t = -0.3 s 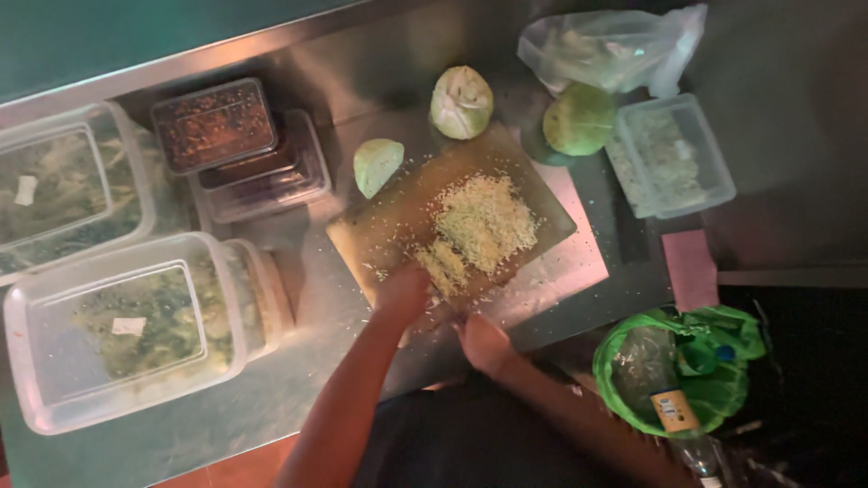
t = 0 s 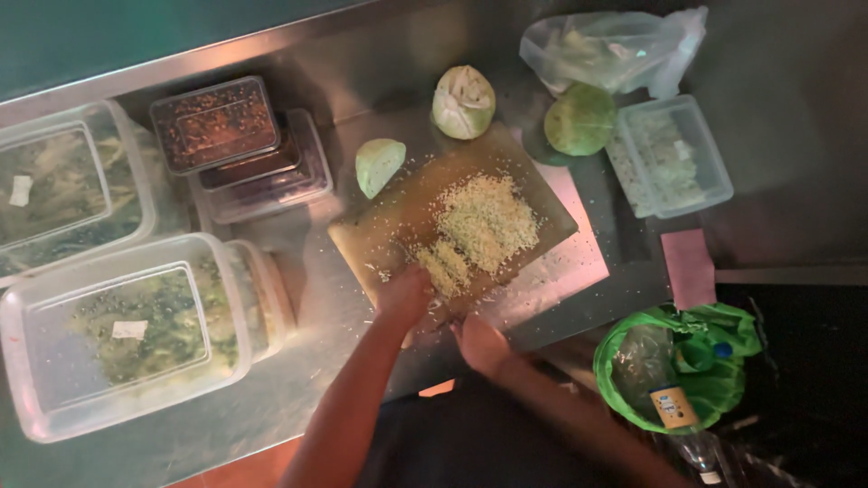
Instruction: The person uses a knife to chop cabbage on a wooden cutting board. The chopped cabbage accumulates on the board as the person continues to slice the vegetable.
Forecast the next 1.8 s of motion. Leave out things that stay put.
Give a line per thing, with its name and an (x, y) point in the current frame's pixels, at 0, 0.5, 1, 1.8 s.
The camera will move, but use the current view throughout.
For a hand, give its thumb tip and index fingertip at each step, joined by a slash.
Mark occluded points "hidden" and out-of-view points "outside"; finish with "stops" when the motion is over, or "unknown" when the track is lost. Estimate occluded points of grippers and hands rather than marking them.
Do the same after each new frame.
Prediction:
kitchen knife: (433, 294) (433, 271) (424, 286) (420, 281)
left hand: (426, 295)/(426, 284) (399, 293)/(393, 260) (418, 299)/(419, 286) (409, 300)/(415, 298)

